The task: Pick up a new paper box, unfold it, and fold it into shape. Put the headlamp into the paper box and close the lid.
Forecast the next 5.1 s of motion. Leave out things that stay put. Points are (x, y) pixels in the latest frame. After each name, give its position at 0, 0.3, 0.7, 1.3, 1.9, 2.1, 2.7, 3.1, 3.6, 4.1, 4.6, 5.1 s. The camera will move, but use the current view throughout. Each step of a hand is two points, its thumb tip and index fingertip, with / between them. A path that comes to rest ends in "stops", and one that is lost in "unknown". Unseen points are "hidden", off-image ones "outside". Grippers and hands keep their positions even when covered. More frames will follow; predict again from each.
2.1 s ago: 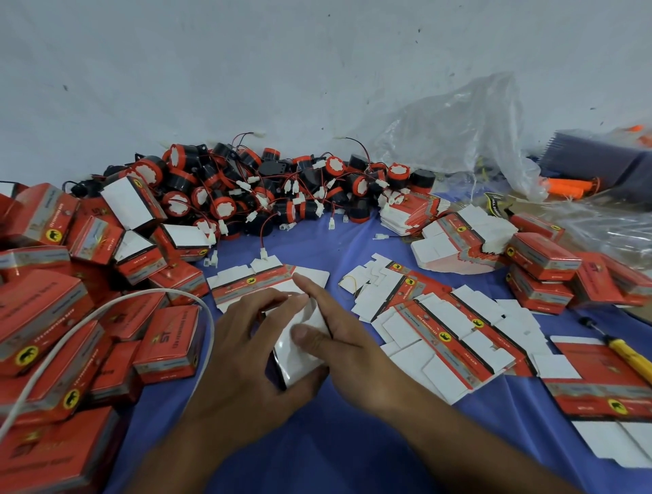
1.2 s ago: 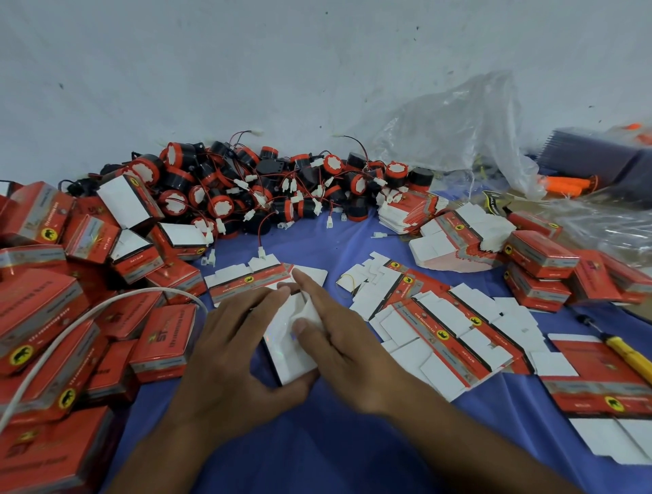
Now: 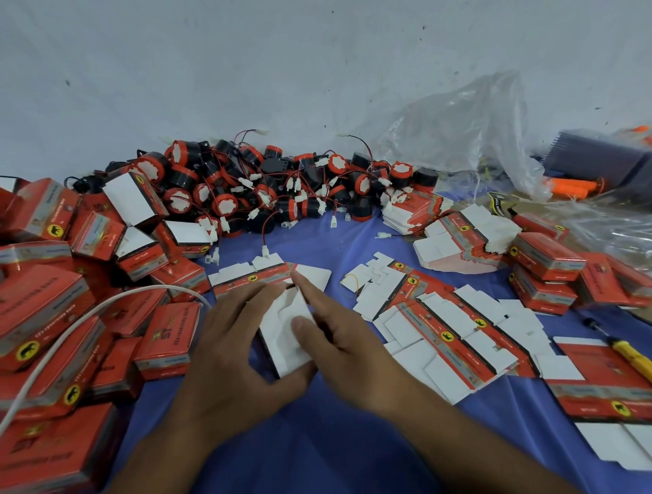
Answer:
red and white paper box: (288, 334) (289, 334) (290, 335) (288, 332) (305, 324) (300, 323) (290, 318) (291, 322) (296, 333) (309, 343) (290, 345) (309, 344)
red and black wired headlamp: hidden hidden hidden hidden hidden hidden hidden (348, 284) (371, 354) (337, 303) (300, 343) (305, 337)
left hand: (310, 351)/(280, 287) (306, 353)/(285, 286) (311, 353)/(287, 286) (315, 355)/(285, 272) (298, 351)/(283, 326) (289, 331)/(275, 320) (293, 341)/(275, 318) (297, 347)/(278, 316) (289, 353)/(278, 310) (306, 364)/(291, 313) (316, 360)/(313, 320) (309, 359)/(309, 325)
right hand: (298, 313)/(287, 273) (296, 318)/(281, 276) (302, 311)/(289, 273) (290, 330)/(286, 293) (308, 339)/(325, 313) (303, 324)/(320, 303) (325, 214)/(321, 222) (399, 203)/(387, 202) (364, 397)/(356, 319) (334, 305)/(328, 269) (300, 320)/(306, 324) (379, 280)/(382, 286)

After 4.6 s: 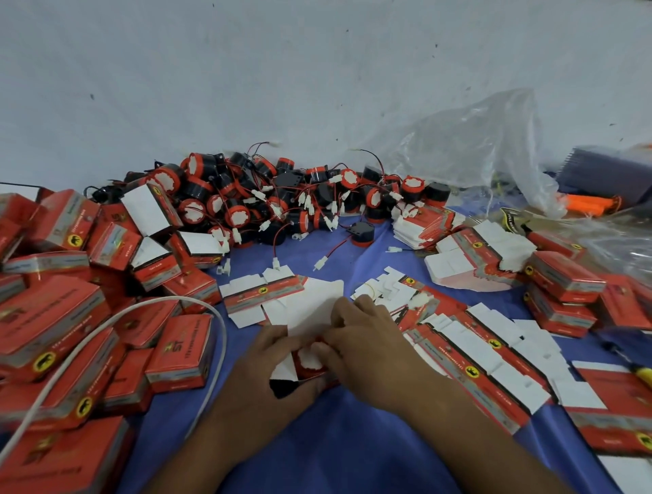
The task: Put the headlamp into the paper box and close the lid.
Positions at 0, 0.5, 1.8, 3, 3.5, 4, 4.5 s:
red and white paper box: (302, 363) (320, 361) (324, 368) (323, 352) (312, 354) (309, 357) (317, 360)
red and black wired headlamp: (311, 360) (316, 354) (324, 362) (318, 343) (316, 346) hidden hidden
left hand: (327, 379)/(325, 337) (320, 376)/(320, 342) (330, 389)/(332, 348) (316, 366)/(285, 309) (298, 348)/(316, 327) (293, 355)/(299, 323) (301, 356)/(308, 330)
right hand: (311, 336)/(316, 339) (393, 298)/(396, 305) (353, 352)/(344, 330) (338, 332)/(357, 356) (320, 340)/(336, 309) (326, 342)/(314, 310) (324, 346)/(312, 327)

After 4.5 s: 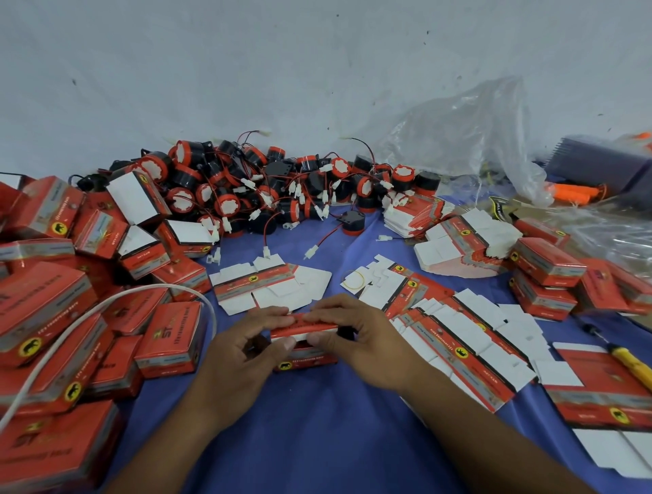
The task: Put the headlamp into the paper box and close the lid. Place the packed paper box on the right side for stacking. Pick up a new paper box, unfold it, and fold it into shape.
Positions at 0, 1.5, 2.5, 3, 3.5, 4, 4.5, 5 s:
red and white paper box: (305, 343) (304, 344) (610, 216) (532, 216) stops
red and white paper box: (456, 360) (456, 360) (456, 360) (456, 360) (464, 342) (321, 338) (303, 345) (296, 344)
left hand: (290, 339)/(296, 315) (293, 345)/(299, 324) (292, 360)/(301, 339) (296, 360)/(300, 349) (290, 356)/(300, 335) (273, 316)/(296, 306) (299, 352)/(301, 299) (296, 415)/(321, 363)
right hand: (313, 330)/(301, 312) (314, 330)/(300, 312) (595, 208)/(613, 220) (450, 328)/(458, 315) (467, 290)/(483, 272) (339, 286)/(338, 275) (280, 343)/(311, 280) (283, 343)/(298, 266)

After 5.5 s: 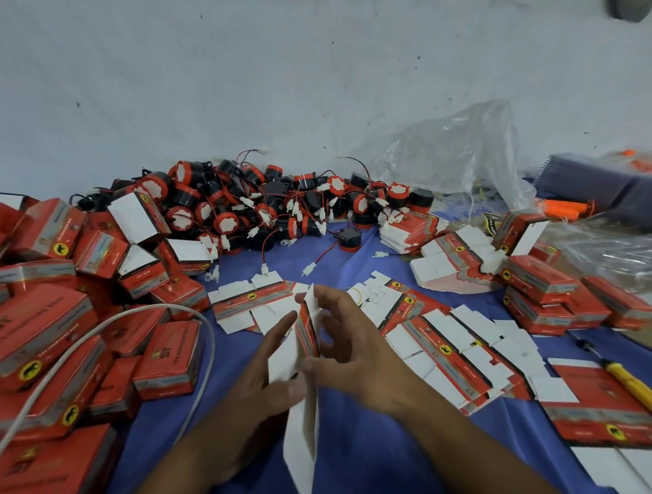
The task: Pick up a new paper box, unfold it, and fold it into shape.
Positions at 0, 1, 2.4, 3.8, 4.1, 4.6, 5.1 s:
red and white paper box: (301, 367) (319, 367) (300, 355) (303, 369) (305, 376) (298, 364) (303, 358)
left hand: (316, 404)/(312, 332) (288, 342)/(300, 351) (272, 339)/(284, 313) (317, 374)/(302, 311) (319, 367)/(322, 339) (314, 375)/(307, 333) (319, 372)/(304, 324)
right hand: (295, 367)/(304, 294) (302, 354)/(300, 311) (315, 315)/(297, 312) (305, 322)/(287, 324) (307, 326)/(288, 317) (305, 328)/(299, 323) (305, 323)/(301, 324)

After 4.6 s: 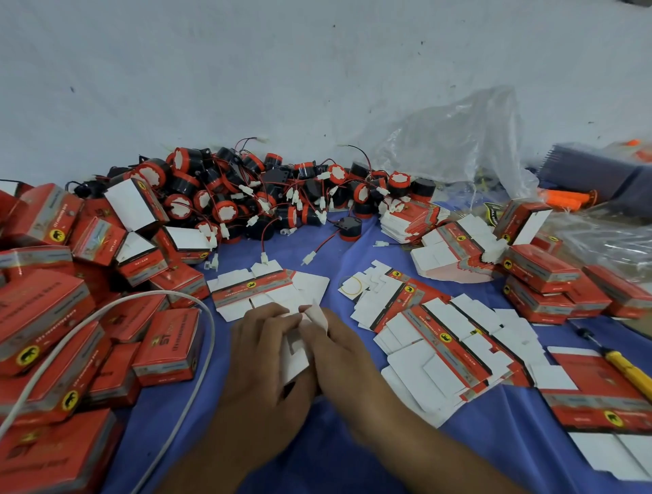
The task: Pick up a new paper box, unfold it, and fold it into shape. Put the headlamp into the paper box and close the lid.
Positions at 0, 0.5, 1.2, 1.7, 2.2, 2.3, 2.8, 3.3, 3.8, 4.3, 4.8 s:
red and white paper box: (298, 349) (302, 344) (299, 349) (299, 350) (295, 349) (293, 348) (304, 342) (320, 356) (306, 334) (303, 340) (300, 333)
left hand: (314, 361)/(307, 320) (319, 359)/(304, 311) (332, 377)/(300, 304) (327, 377)/(305, 305) (326, 375)/(296, 306) (325, 374)/(293, 305) (329, 373)/(297, 291) (323, 388)/(315, 329) (306, 377)/(282, 334) (289, 357)/(283, 353) (295, 354)/(277, 314)
right hand: (305, 315)/(299, 309) (305, 310)/(301, 311) (300, 331)/(299, 304) (304, 330)/(281, 306) (299, 331)/(293, 289) (297, 321)/(292, 290) (300, 332)/(315, 259) (328, 378)/(310, 301) (319, 350)/(323, 315) (311, 355)/(328, 344) (354, 254)/(348, 235)

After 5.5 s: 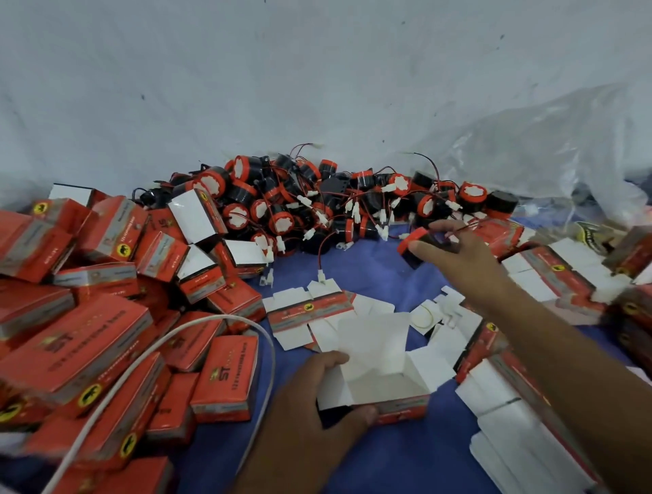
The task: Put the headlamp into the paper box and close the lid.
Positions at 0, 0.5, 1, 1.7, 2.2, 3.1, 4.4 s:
red and white paper box: (379, 389) (393, 422) (416, 445) (421, 443) (420, 444) (422, 439) (413, 416)
red and black wired headlamp: (418, 247) (431, 393) (419, 439) (429, 449) (419, 441) (420, 440) (421, 418)
left hand: (375, 414)/(355, 362) (401, 443)/(372, 369) (405, 453)/(399, 386) (417, 463)/(410, 419) (419, 463)/(421, 417) (421, 458)/(409, 411) (408, 422)/(417, 402)
right hand: (409, 242)/(424, 231) (425, 416)/(422, 355) (419, 436)/(417, 427) (485, 388)/(483, 381) (444, 401)/(436, 401) (425, 399)/(453, 441) (415, 385)/(464, 353)

